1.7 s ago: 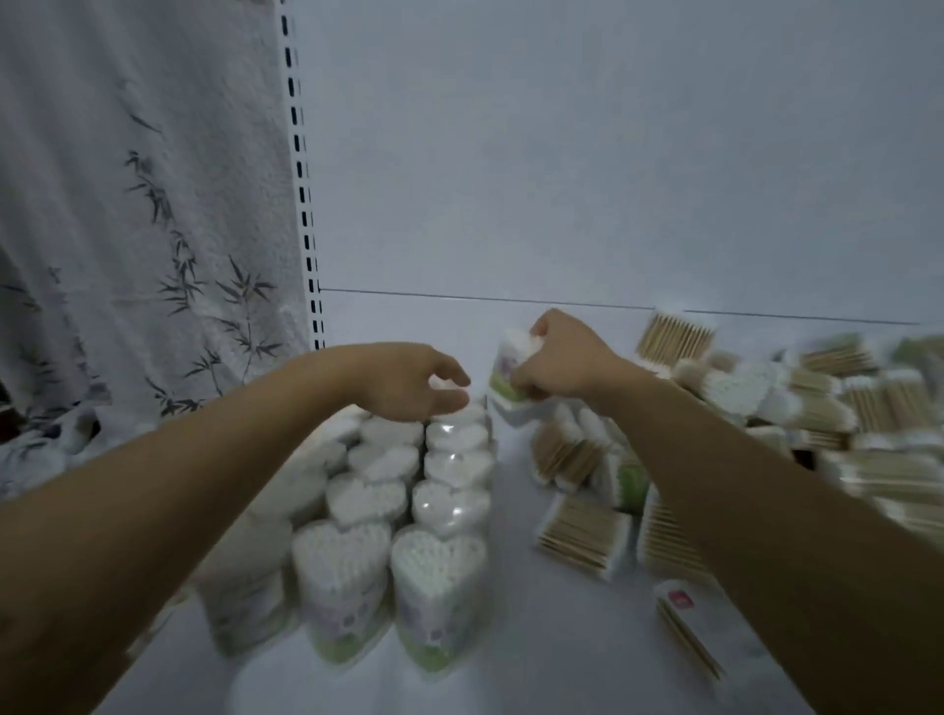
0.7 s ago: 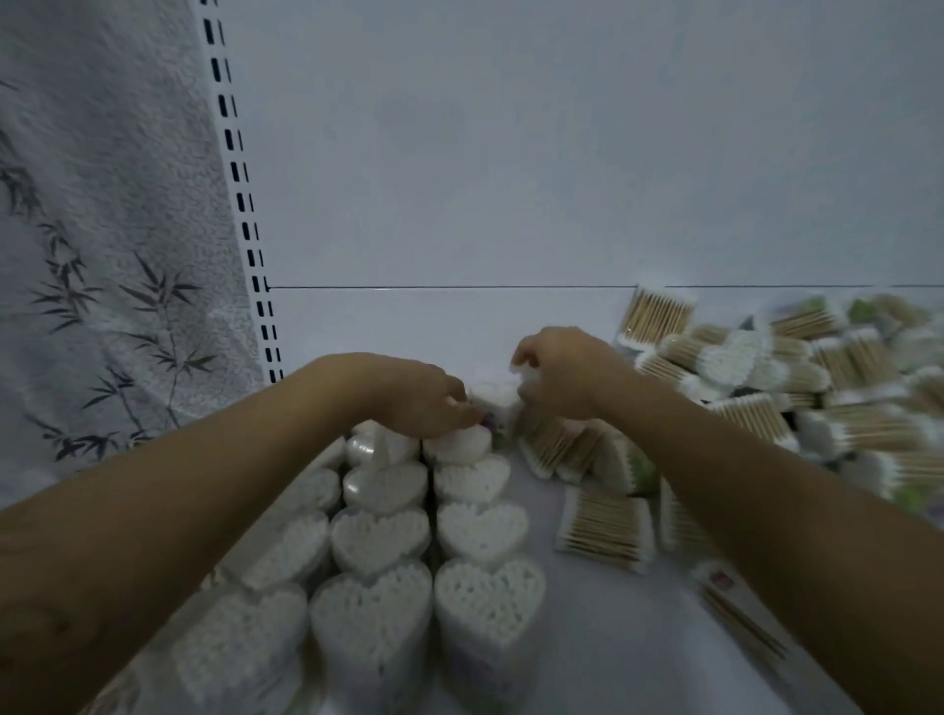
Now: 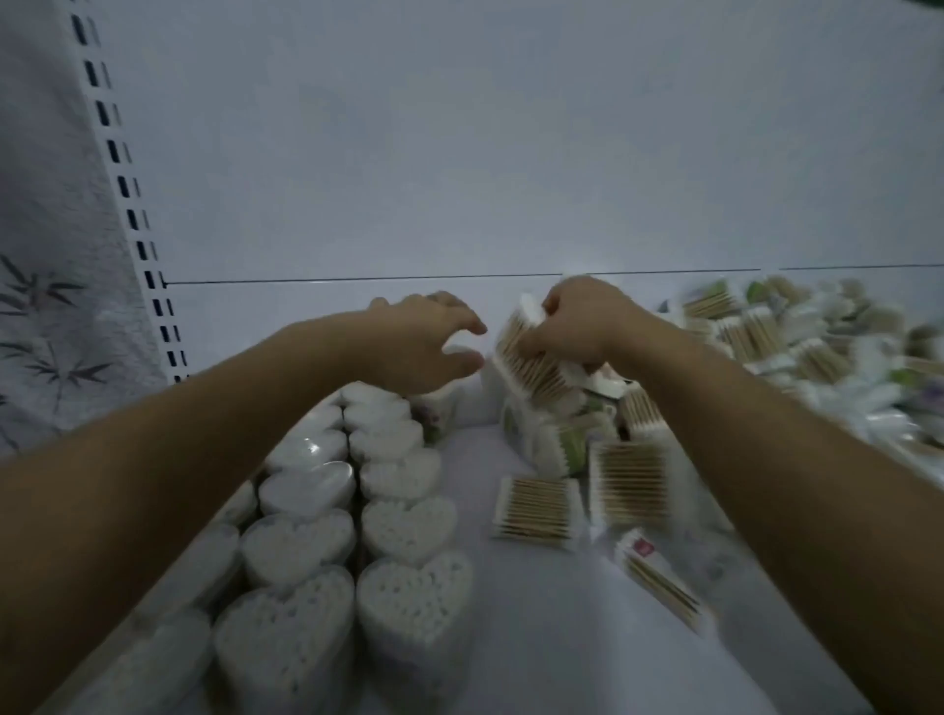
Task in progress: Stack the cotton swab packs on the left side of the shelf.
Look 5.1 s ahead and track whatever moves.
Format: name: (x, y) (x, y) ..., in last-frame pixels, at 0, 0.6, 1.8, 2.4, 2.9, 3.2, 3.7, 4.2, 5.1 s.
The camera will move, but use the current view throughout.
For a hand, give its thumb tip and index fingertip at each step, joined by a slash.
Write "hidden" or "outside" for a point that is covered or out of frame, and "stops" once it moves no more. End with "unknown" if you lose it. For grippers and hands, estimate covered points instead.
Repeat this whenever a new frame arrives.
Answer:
flat bag of wooden swabs: (534, 358) (662, 298) (666, 305) stops
heart-shaped swab box: (561, 442) (561, 442) (534, 441) (561, 360) (503, 310) (460, 401) (434, 426) (429, 414) hidden
left hand: (487, 353)/(488, 323) (581, 388)/(577, 362) (560, 425)/(533, 395) (608, 425)/(569, 266) (595, 364)/(488, 317) (454, 410)/(404, 364) (429, 427)/(401, 406) (421, 430)/(407, 393) outside/(137, 646)
right hand: (518, 349)/(544, 339) (664, 328)/(656, 269) (578, 471)/(546, 414) (573, 328)/(565, 339) (539, 327)/(529, 281) (484, 409)/(468, 308) (438, 438)/(433, 394) (418, 436)/(422, 387) (160, 703)/(123, 622)

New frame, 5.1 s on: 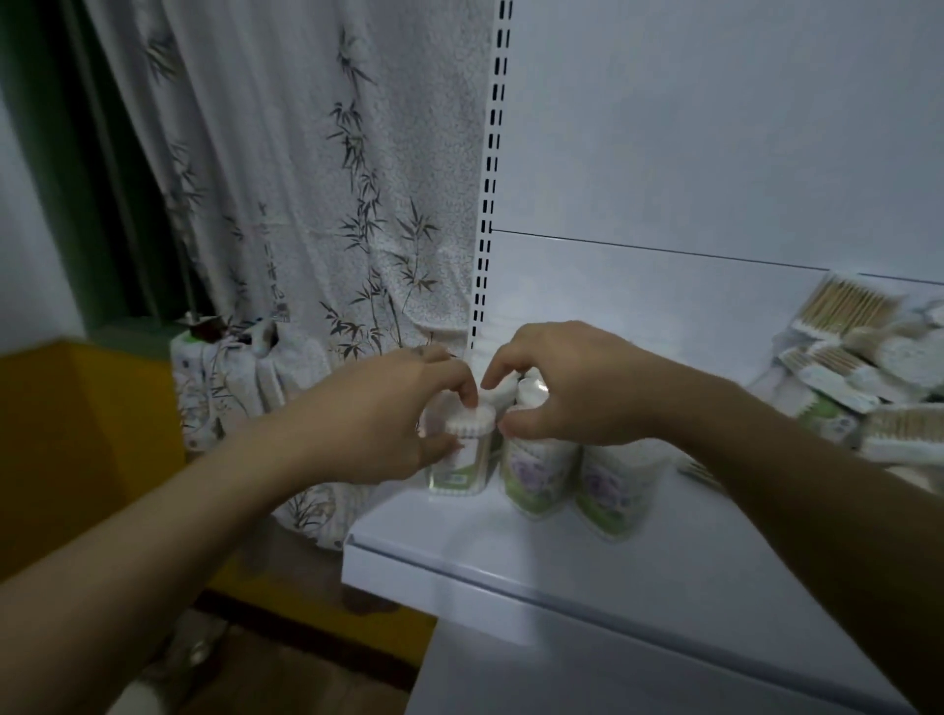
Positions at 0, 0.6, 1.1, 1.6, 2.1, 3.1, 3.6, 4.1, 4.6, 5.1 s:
heart-shaped swab box: (752, 417) (752, 417) (752, 417) (761, 387) (773, 350) (674, 396) (682, 408) (682, 408) (682, 408) hidden
heart-shaped swab box: (907, 358) (907, 358) (907, 358) (907, 358) (907, 358) (907, 358) (907, 358) (883, 345) (884, 319) (780, 403)
left hand: (469, 440)/(480, 397) (508, 429)/(502, 379) (729, 384)/(704, 337) (738, 370)/(708, 337) (767, 371)/(784, 264) (678, 390)/(657, 372) (708, 382)/(695, 357) (869, 371)/(844, 333) (905, 357)/(904, 224) (802, 399)/(774, 349)
right hand: (491, 422)/(477, 384) (525, 452)/(515, 393) (786, 358)/(780, 331) (715, 425)/(716, 390) (814, 358)/(771, 322) (667, 406)/(681, 367) (713, 400)/(703, 342) (892, 360)/(865, 324) (869, 309)/(864, 283) (798, 391)/(772, 407)

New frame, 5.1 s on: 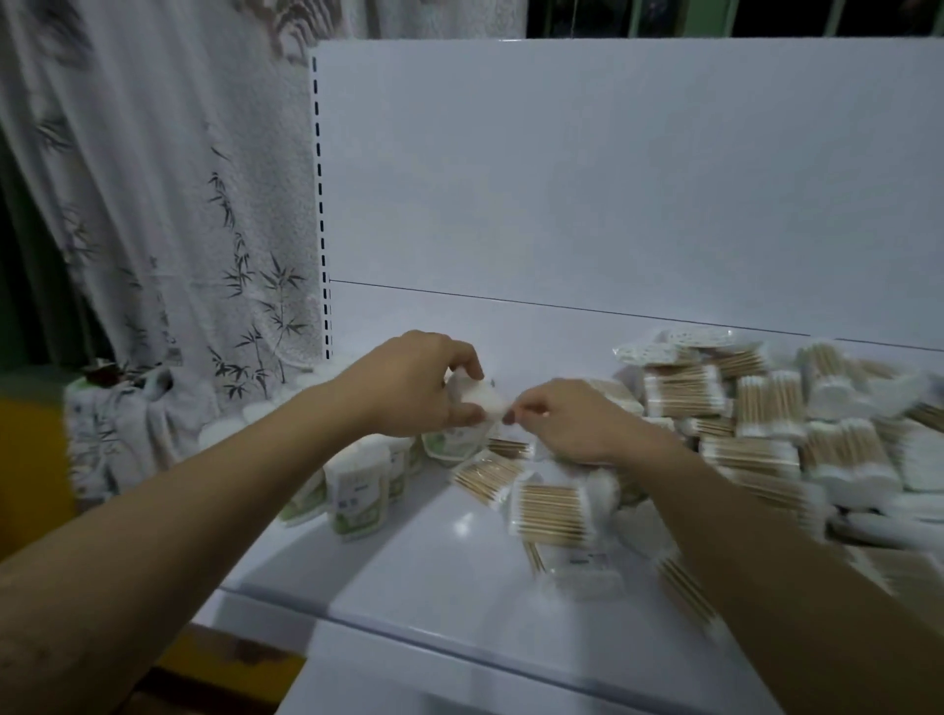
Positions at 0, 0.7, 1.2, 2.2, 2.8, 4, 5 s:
heart-shaped swab box: (465, 417) (458, 455) (449, 455) (435, 455) (435, 455) (435, 455) hidden
heart-shaped swab box: hidden hidden hidden (563, 428) (563, 427) (491, 352) (434, 475)
left hand: (484, 413)/(480, 375) (468, 440)/(449, 412) (433, 406)/(435, 398) (495, 405)/(508, 383) (506, 403)/(516, 383) (478, 398)/(479, 319) (370, 503)/(366, 435)
right hand: (511, 409)/(505, 423) (523, 450)/(503, 438) (431, 438)/(436, 410) (570, 408)/(562, 383) (565, 462)/(564, 412) (460, 385)/(474, 290) (429, 494)/(441, 443)

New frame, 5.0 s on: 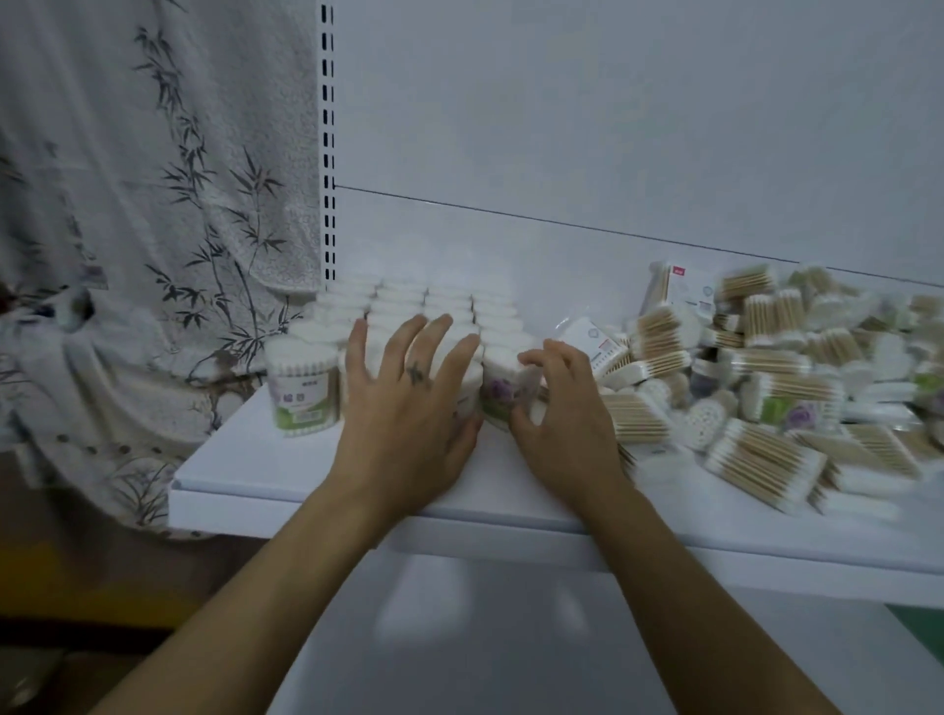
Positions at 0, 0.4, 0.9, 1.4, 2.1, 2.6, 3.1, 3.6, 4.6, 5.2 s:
heart-shaped swab box: (792, 404) (792, 404) (792, 404) (808, 402) (677, 347) (523, 391) (520, 409) (517, 406) (513, 398) (513, 398)
swab bag with red logo: (590, 345) (590, 345) (590, 345) (590, 345) (590, 345) (590, 345) (590, 345) hidden hidden (596, 316)
left hand: (469, 413)/(457, 346) (466, 422)/(448, 373) (609, 406)/(600, 358) (813, 410)/(795, 362) (715, 369)/(670, 310) (532, 424)/(468, 354) (519, 435)/(501, 372) (608, 403)/(570, 336) (560, 302)/(546, 276) (574, 268)/(572, 235)
right hand: (516, 403)/(524, 354) (519, 399)/(518, 350) (633, 387)/(644, 332) (814, 421)/(838, 375) (713, 326)/(726, 292) (520, 409)/(533, 370) (538, 418)/(535, 379) (616, 389)/(610, 334) (530, 377)/(531, 339) (607, 339)/(598, 292)

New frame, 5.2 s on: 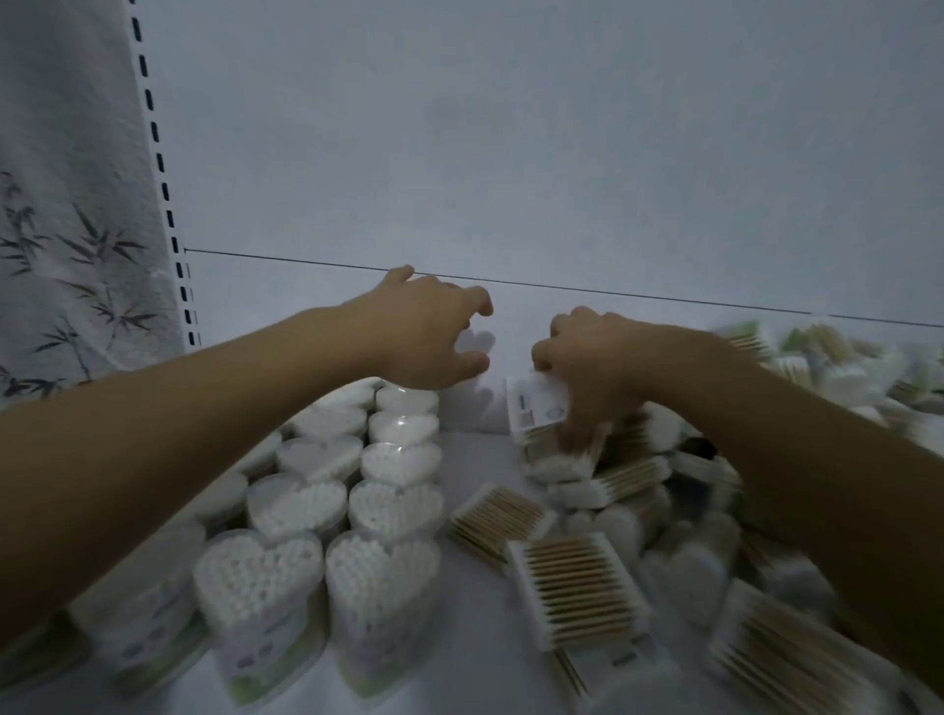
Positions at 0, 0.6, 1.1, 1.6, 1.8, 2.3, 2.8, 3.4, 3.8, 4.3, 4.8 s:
heart-shaped swab box: hidden hidden hidden hidden hidden (560, 417) (547, 420) (515, 324) (509, 279) (465, 394) (457, 411)
swab bag with red logo: (537, 404) (563, 429) (664, 370) hidden hidden hidden hidden hidden hidden hidden hidden
clear swab bag with red logo: hidden hidden hidden hidden hidden (614, 388) (600, 402) (584, 417) stops
left hand: (493, 352)/(493, 303) (534, 405)/(527, 356) (581, 391)/(576, 348) (522, 403)/(541, 379) (531, 406)/(561, 415) (524, 381)/(537, 380) (537, 416)/(532, 396) (488, 288)/(487, 315) (490, 253)/(488, 238) (440, 389)/(430, 380) (428, 421)/(424, 417)
right hand: (547, 446)/(537, 374) (576, 474)/(566, 380) (699, 363)/(755, 281) (558, 420)/(549, 380) (593, 466)/(591, 424) (651, 475)/(583, 434) (607, 474)/(576, 415) (520, 358)/(510, 261) (504, 301)/(526, 240) (461, 399)/(477, 352) (465, 403)/(462, 377)

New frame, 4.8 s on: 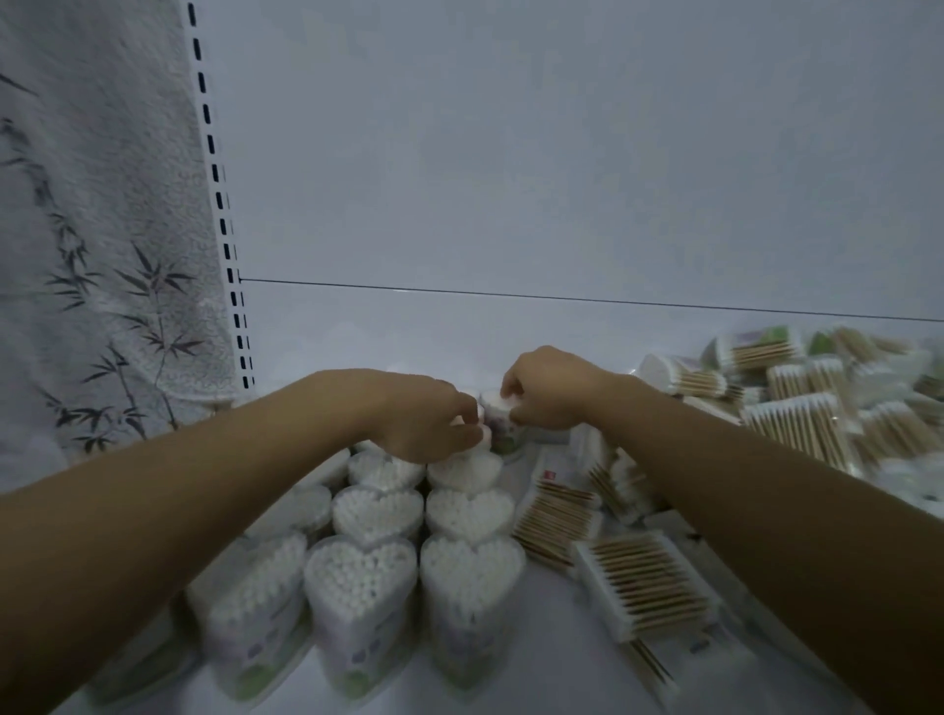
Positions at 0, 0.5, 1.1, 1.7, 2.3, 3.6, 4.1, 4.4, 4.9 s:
square bag of wooden swabs: (645, 584) (645, 584) (620, 583) (682, 501) hidden hidden hidden hidden hidden
white swab bag with red logo: (690, 666) (690, 666) (633, 632) hidden hidden hidden hidden hidden hidden
clear swab bag with red logo: (625, 422) (625, 422) (625, 422) hidden hidden (655, 436) (693, 443) (715, 451) (715, 451)
left hand: (486, 430)/(476, 427) (550, 454)/(551, 438) (643, 538)/(635, 509) (637, 459)/(628, 391) (856, 476)/(793, 410) (614, 563)/(574, 520) (623, 405)/(610, 383) (785, 366)/(761, 359) (668, 433)/(622, 387)
right hand: (509, 413)/(502, 388) (575, 506)/(552, 452) (663, 706)/(597, 553) (690, 522)/(673, 413) (923, 383)/(935, 348) (712, 585)/(663, 475) (727, 475)/(696, 389) (760, 393)/(740, 337) (899, 312)/(898, 310)

